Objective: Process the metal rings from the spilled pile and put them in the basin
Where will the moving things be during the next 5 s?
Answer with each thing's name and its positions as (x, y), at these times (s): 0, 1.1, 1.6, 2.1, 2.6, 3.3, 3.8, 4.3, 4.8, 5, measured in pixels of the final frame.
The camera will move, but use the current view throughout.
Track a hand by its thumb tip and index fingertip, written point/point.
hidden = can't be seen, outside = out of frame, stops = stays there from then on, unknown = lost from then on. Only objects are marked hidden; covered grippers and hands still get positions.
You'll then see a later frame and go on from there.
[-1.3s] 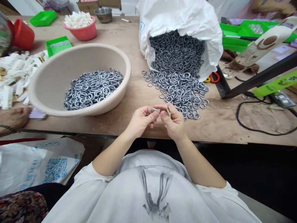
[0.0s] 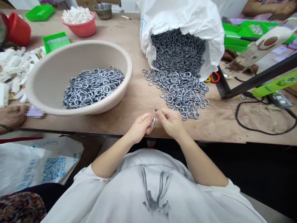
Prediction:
small trimming knife: (156, 110) (168, 108) (163, 109) (170, 98) (166, 110) (159, 118) (169, 96) (174, 113) (162, 119) (162, 119)
small bunch of metal rings: (153, 121) (156, 118) (158, 122) (143, 120) (146, 121) (150, 123) (141, 119) (155, 128) stops
left hand: (155, 115)/(152, 126) (161, 112)/(157, 121) (162, 117)/(156, 127) (145, 114)/(148, 116) (160, 110)/(157, 120) (159, 115)/(153, 124) (145, 114)/(147, 114) (164, 112)/(162, 124) (164, 111)/(157, 120) (164, 112)/(157, 120)
right hand: (157, 109)/(161, 120) (162, 109)/(159, 115) (162, 110)/(169, 120) (168, 99)/(169, 100) (158, 109)/(160, 114) (156, 117)/(164, 125) (164, 99)/(167, 100) (164, 114)/(163, 115) (159, 120)/(166, 127) (156, 121)/(166, 129)

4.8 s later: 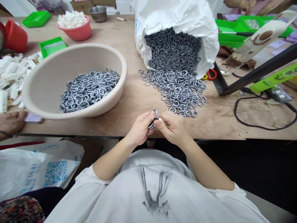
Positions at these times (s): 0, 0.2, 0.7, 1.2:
small trimming knife: (159, 119) (158, 120) (163, 97) (163, 110)
small bunch of metal rings: (151, 126) (150, 126) (145, 123) (152, 129)
left hand: (159, 111)/(153, 120) (159, 112)/(153, 120) (150, 119)/(152, 117) (159, 112)/(159, 124)
right hand: (155, 120)/(163, 127) (153, 121)/(163, 129) (163, 99)/(166, 98) (156, 115)/(156, 117)

